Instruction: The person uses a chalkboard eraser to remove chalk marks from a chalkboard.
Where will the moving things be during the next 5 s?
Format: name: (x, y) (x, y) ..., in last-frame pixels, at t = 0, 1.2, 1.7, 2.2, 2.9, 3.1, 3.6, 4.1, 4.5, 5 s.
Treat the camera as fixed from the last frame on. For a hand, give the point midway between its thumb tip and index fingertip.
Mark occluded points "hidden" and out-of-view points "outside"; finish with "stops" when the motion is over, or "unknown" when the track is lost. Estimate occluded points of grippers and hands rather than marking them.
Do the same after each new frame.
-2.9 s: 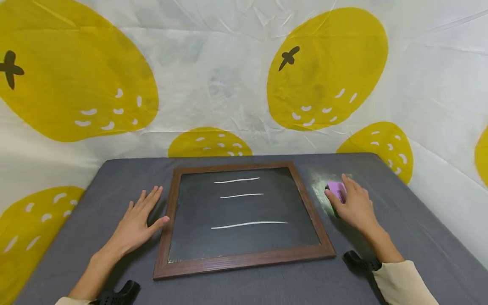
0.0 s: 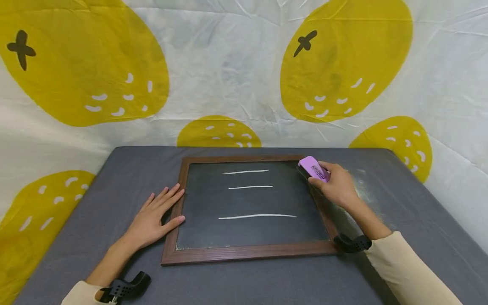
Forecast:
purple chalkboard eraser: (313, 169) (285, 166) (284, 167) (278, 166) (266, 166) (261, 166) (252, 166) (244, 166) (233, 168) (223, 168)
right hand: (321, 171) (292, 166) (291, 167) (284, 168) (271, 167) (267, 167) (257, 167) (249, 169) (238, 169) (228, 170)

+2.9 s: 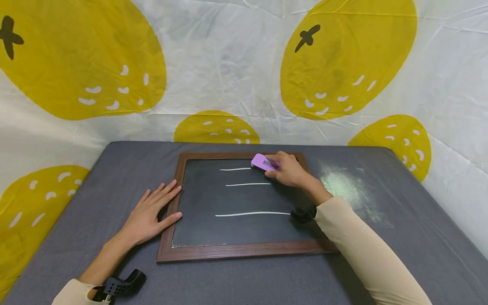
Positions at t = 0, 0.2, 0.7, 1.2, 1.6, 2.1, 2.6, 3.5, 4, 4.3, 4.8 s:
purple chalkboard eraser: (265, 164) (260, 163) (250, 163) (242, 163) (231, 165) (221, 165) (206, 169) (207, 169) (244, 163) (265, 163) (282, 164)
right hand: (270, 165) (265, 165) (255, 165) (247, 166) (236, 166) (226, 167) (211, 169) (212, 169) (249, 164) (271, 164) (288, 165)

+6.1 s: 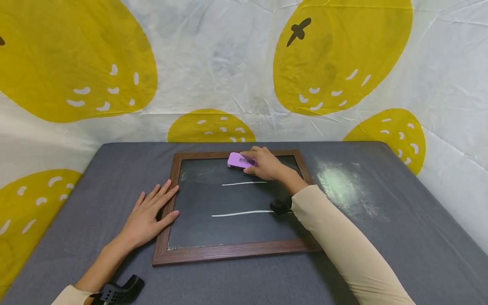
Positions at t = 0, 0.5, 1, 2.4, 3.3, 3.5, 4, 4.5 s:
purple chalkboard eraser: (241, 161) (222, 161) (210, 165) (276, 160) (279, 165) (279, 167) (272, 172) (264, 175)
right hand: (246, 162) (227, 163) (214, 166) (281, 160) (284, 167) (284, 170) (279, 174) (269, 178)

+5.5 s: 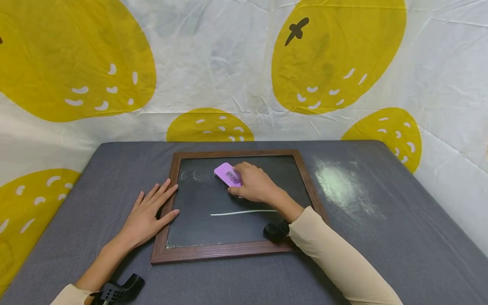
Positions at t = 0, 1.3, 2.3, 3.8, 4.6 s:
purple chalkboard eraser: (230, 176) (220, 182) (266, 171) (289, 178) (292, 186)
right hand: (235, 180) (226, 186) (272, 175) (296, 180) (299, 190)

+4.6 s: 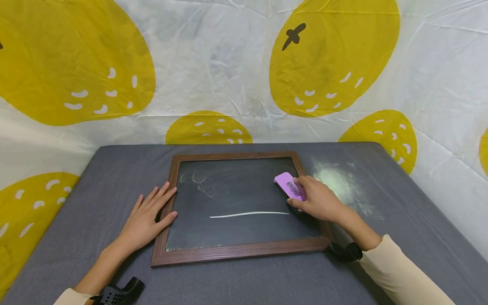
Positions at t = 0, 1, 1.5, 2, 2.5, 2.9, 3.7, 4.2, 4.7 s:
purple chalkboard eraser: (291, 188) (290, 196) (289, 195) (282, 193) (270, 194) (255, 194) (222, 200) (208, 201) (202, 205)
right hand: (297, 192) (295, 202) (294, 200) (288, 198) (274, 200) (261, 202) (228, 206) (213, 206) (207, 209)

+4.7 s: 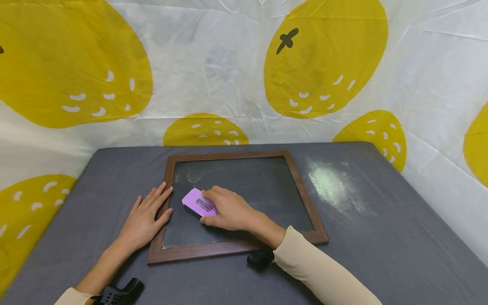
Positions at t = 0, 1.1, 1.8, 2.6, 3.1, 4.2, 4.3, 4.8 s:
purple chalkboard eraser: (201, 204) (250, 197) (285, 194) (276, 189) (250, 179) (215, 171) (212, 171) (200, 169)
right hand: (205, 208) (254, 200) (291, 196) (280, 193) (257, 187) (219, 175) (217, 174) (205, 171)

